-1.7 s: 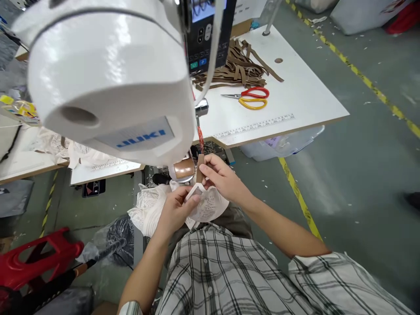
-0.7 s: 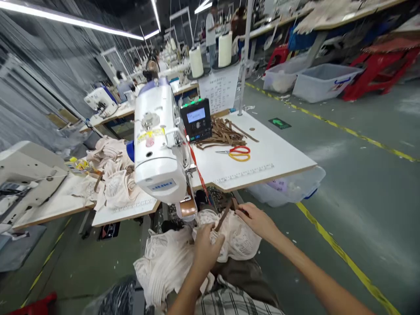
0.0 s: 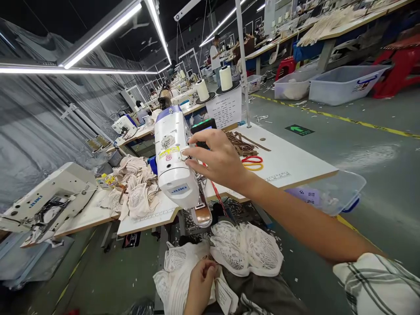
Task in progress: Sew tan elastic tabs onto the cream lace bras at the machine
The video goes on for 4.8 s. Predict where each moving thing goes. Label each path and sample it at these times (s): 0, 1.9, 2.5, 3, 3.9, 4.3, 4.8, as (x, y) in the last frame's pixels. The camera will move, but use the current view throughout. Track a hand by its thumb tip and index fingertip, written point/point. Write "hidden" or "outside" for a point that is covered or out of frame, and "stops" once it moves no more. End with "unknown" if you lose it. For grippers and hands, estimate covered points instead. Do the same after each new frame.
thread snips on red cord: hidden hidden (214, 228) (228, 222) (208, 206) (234, 230) (219, 231)
left hand: (214, 265)/(217, 266) (203, 219)/(204, 217) (207, 225)/(208, 223) (195, 208)/(194, 218) (198, 205)/(197, 212) (210, 229)/(215, 224) (210, 219)/(210, 223)

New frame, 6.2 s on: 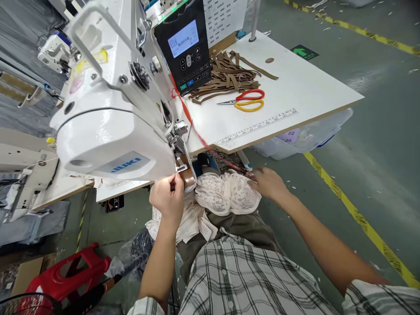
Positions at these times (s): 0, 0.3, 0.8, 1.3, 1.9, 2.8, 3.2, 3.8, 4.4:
cream lace bra: (228, 193) (228, 193) (228, 193) (228, 193) (228, 193) (228, 193) (228, 193) (228, 193) (222, 208)
left hand: (175, 175)/(177, 179) (177, 174)/(178, 180) (177, 174)/(177, 180) (177, 173)/(178, 180) (178, 172)/(175, 176) (174, 201)/(174, 196) (174, 176)/(174, 179) (202, 214)/(203, 214) (220, 203)/(221, 198)
right hand: (246, 178)/(249, 173) (247, 179)/(248, 174) (247, 179)/(248, 175) (247, 179)/(246, 175) (185, 170)/(176, 170) (208, 163)/(209, 167) (203, 165)/(204, 170) (230, 169)/(239, 176) (221, 195)/(225, 199)

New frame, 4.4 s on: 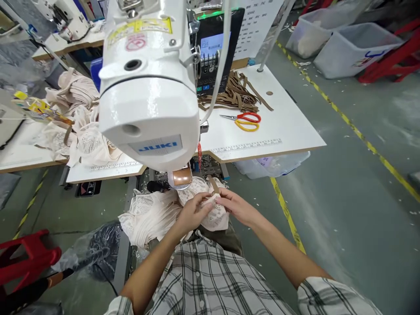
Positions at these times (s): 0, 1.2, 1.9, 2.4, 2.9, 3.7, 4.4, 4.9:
cream lace bra: (211, 208) (198, 187) (197, 187) (197, 186) (199, 186) (190, 189) (187, 190) (211, 211)
tan elastic tab: (215, 186) hidden hidden hidden hidden hidden hidden (199, 174)
left hand: (211, 204)/(211, 199) (189, 188)/(184, 174) (189, 190)/(185, 173) (190, 189)/(186, 171) (190, 189)/(186, 171) (170, 180)/(172, 175) (160, 176)/(166, 178) (187, 194)/(191, 197)
right hand: (214, 196)/(215, 201) (185, 158)/(183, 159) (182, 152)/(186, 158) unknown

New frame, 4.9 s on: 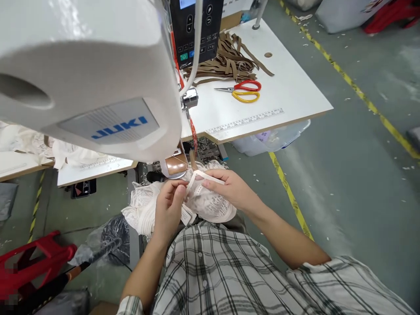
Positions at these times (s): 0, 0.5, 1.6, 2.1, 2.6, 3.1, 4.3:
cream lace bra: (210, 199) (218, 202) (207, 190) (221, 206) (225, 210) (218, 206) (205, 205)
tan elastic tab: (193, 161) (196, 179) (196, 203) (217, 183) (234, 185) (237, 183) (247, 180)
left hand: (182, 184)/(187, 186) (194, 183)/(204, 185) (171, 207)/(179, 228) unknown
right hand: (202, 181)/(193, 179) (207, 194)/(205, 194) (211, 198)/(203, 194) (226, 202)/(216, 195) (238, 205)/(228, 193) (242, 201)/(234, 188) (250, 200)/(237, 192)

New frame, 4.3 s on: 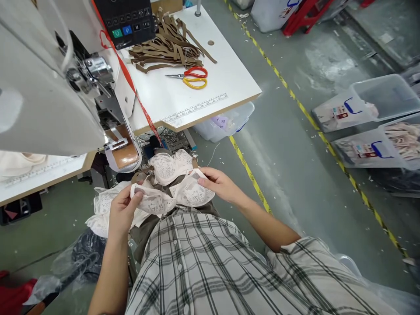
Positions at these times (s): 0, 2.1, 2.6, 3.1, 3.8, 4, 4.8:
cream lace bra: (175, 196) (178, 164) stops
cream lace bra: hidden hidden (118, 217) (97, 244) (192, 197) (176, 186) (175, 183)

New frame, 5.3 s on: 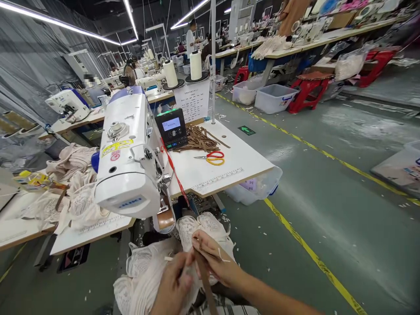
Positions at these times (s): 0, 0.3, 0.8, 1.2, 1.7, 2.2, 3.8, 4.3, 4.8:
cream lace bra: (200, 276) (209, 269) (193, 270) (181, 234) (175, 249) (173, 254) (173, 246) stops
tan elastic tab: (205, 278) (201, 253) (189, 241) (174, 212) hidden hidden hidden hidden hidden
left hand: (190, 272)/(193, 260) (200, 282)/(200, 304) (194, 250)/(202, 259) (161, 229)/(163, 220) (162, 234)/(163, 221) (164, 238)/(170, 232) (163, 223)/(168, 221) stops
right hand: (195, 239)/(195, 247) (202, 218)/(206, 223) (188, 233)/(185, 238) (169, 205)/(174, 205) (165, 202)/(167, 204) (166, 204)/(170, 205) stops

